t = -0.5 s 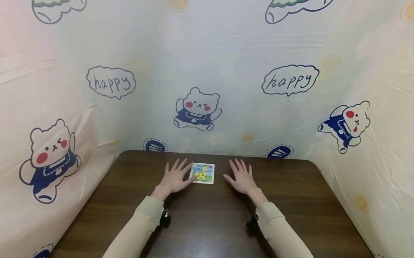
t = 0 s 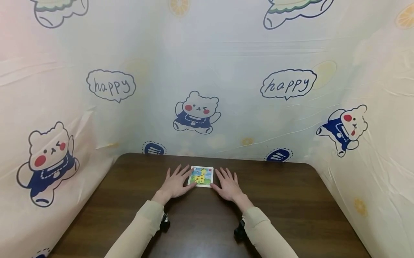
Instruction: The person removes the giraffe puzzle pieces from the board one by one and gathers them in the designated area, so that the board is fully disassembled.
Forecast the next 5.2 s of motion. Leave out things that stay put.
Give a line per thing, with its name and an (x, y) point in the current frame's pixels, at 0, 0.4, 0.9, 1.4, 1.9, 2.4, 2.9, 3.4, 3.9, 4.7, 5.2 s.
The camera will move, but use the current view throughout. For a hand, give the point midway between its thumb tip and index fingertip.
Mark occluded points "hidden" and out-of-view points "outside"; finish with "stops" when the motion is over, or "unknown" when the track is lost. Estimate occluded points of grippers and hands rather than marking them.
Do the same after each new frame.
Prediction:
giraffe puzzle board: (201, 176) (201, 176) (201, 177) (199, 181) (198, 187) stops
blue sky corner puzzle piece: (195, 170) (195, 170) (195, 170) (194, 174) (192, 180) stops
yellow and blue giraffe head puzzle piece: (202, 171) (203, 170) (202, 171) (201, 175) (199, 181) (199, 182) (199, 182) (198, 182) hidden hidden hidden
blue corner puzzle piece with red mark: (209, 171) (209, 170) (209, 171) (208, 175) (207, 181) (206, 182) (206, 183) hidden hidden hidden hidden
right hand: (207, 177) (203, 179) (202, 179) (202, 184) (200, 190) (200, 192) (200, 193) (196, 185) (190, 183) (186, 182) (186, 182)

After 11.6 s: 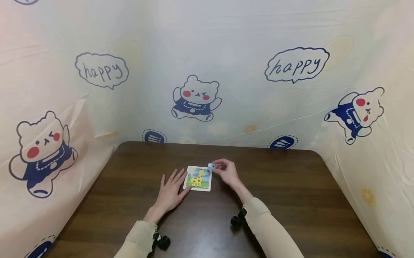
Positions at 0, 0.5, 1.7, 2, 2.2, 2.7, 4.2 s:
blue sky corner puzzle piece: (211, 166) (221, 170) (225, 172) stops
right hand: (207, 167) (217, 170) (221, 174) (222, 173) (221, 170) (203, 170) (192, 172)

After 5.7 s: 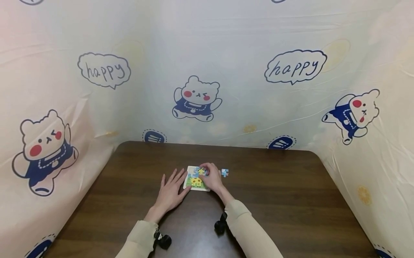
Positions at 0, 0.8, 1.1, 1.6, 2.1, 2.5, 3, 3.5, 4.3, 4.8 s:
yellow and blue giraffe head puzzle piece: (201, 171) (199, 173) (197, 173) (198, 173) (198, 172) (202, 170) (221, 168) (233, 170) stops
right hand: (193, 172) (191, 174) (191, 174) (191, 173) (192, 173) (196, 171) (217, 169) (229, 171) stops

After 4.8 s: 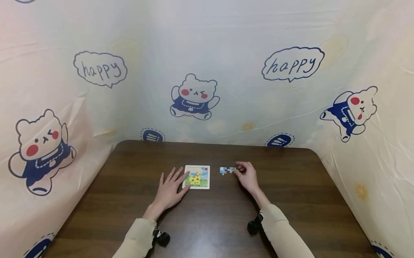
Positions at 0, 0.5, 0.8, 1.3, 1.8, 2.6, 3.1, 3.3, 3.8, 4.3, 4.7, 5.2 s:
right hand: (228, 167) (204, 170) (198, 174) stops

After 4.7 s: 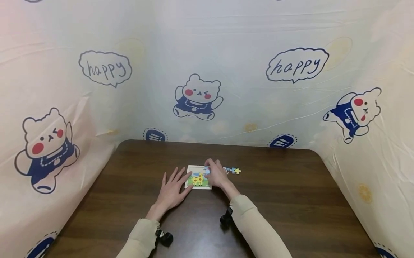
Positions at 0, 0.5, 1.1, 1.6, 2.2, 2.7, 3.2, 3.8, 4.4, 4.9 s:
blue corner puzzle piece with red mark: (207, 171) (206, 170) (207, 170) (208, 169) (217, 167) (234, 167) (247, 170) stops
right hand: (198, 171) (198, 171) (199, 171) (200, 171) (210, 168) (227, 168) (241, 170) (241, 170) (240, 170) (240, 167)

